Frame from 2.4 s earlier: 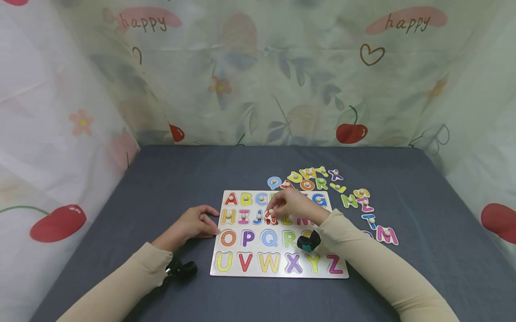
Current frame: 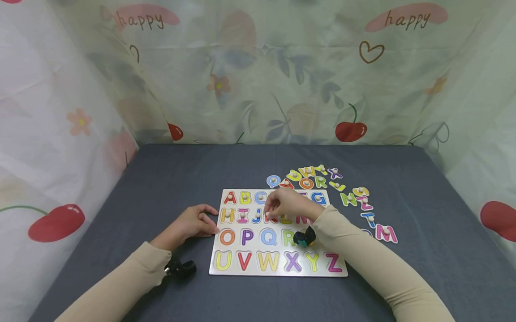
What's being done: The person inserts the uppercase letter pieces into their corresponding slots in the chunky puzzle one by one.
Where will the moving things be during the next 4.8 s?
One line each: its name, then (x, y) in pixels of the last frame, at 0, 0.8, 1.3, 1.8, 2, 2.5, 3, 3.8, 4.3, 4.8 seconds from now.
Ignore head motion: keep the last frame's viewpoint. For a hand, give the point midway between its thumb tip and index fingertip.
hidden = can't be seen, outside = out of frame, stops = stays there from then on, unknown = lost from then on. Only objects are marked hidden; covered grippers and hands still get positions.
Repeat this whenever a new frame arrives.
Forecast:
yellow-green letter L piece: (337, 187) (337, 187) (337, 187) (337, 187) (337, 187) (336, 186) (337, 184) (286, 213) stops
right hand: (267, 213) (268, 210) (304, 182) (332, 175) (334, 179) (334, 185) (332, 182) (287, 209) (281, 214) (281, 216)

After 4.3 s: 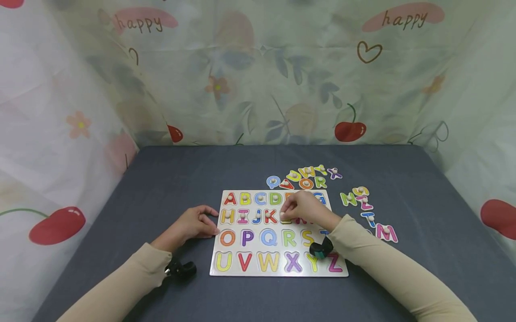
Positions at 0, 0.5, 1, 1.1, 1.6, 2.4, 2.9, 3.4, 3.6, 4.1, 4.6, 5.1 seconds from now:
pink letter M piece: (386, 233) (386, 233) (386, 233) (386, 233) (386, 233) (386, 233) (386, 233) (385, 232) (388, 226) (351, 209) (310, 214) (303, 215)
right hand: (281, 214) (281, 216) (282, 213) (284, 208) (316, 185) (368, 191) (378, 223) (379, 229) (384, 223) (349, 207) (308, 210) (301, 213)

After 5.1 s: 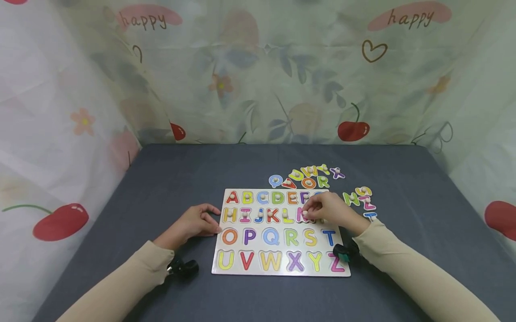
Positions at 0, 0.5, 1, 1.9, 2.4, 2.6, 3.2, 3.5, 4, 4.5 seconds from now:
green letter N piece: (352, 199) (352, 199) (352, 199) (352, 199) (352, 199) (352, 199) (351, 199) (350, 198) (344, 194) (326, 214)
right hand: (303, 212) (303, 213) (303, 213) (331, 179) (343, 180) (347, 189) (347, 197) (346, 197) (340, 194) (325, 210)

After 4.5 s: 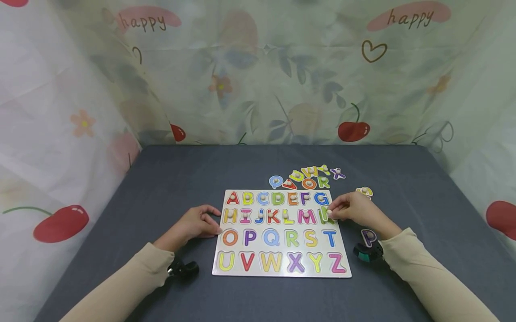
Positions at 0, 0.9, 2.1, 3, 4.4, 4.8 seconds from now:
orange letter O piece: (309, 183) (309, 183) (309, 183) (308, 184) (242, 218) (228, 238)
right hand: (325, 211) (322, 214) (319, 189) (305, 183) (244, 218) (229, 235)

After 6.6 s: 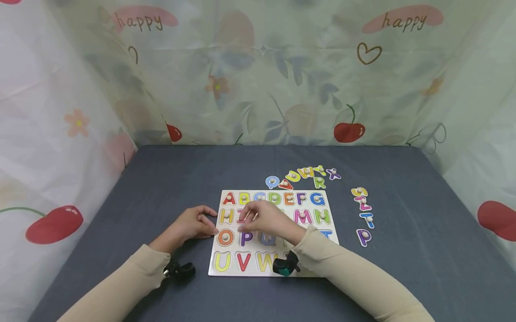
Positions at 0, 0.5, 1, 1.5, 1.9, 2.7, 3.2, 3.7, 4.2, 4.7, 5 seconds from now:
purple letter P piece: (364, 236) (364, 236) (364, 236) (364, 236) (363, 236) (321, 220) (279, 215) (246, 236) stops
right hand: (241, 223) (303, 192) (353, 206) (358, 231) (358, 233) (318, 218) (279, 214) (249, 230) (245, 234) stops

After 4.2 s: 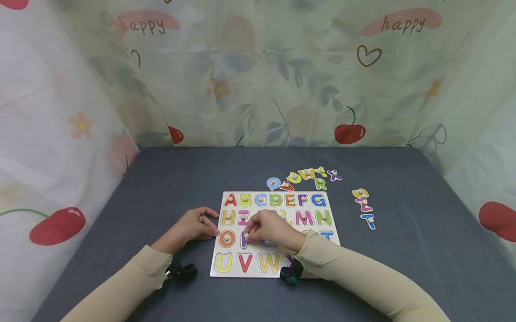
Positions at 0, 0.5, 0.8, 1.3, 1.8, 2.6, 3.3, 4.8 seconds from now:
light blue letter Q piece: (274, 183) (274, 183) (274, 183) (274, 183) (274, 183) (274, 183) (272, 183) (267, 238)
right hand: (247, 235) (247, 235) (247, 236) (248, 232) (289, 187) (270, 178) (270, 181) (268, 236)

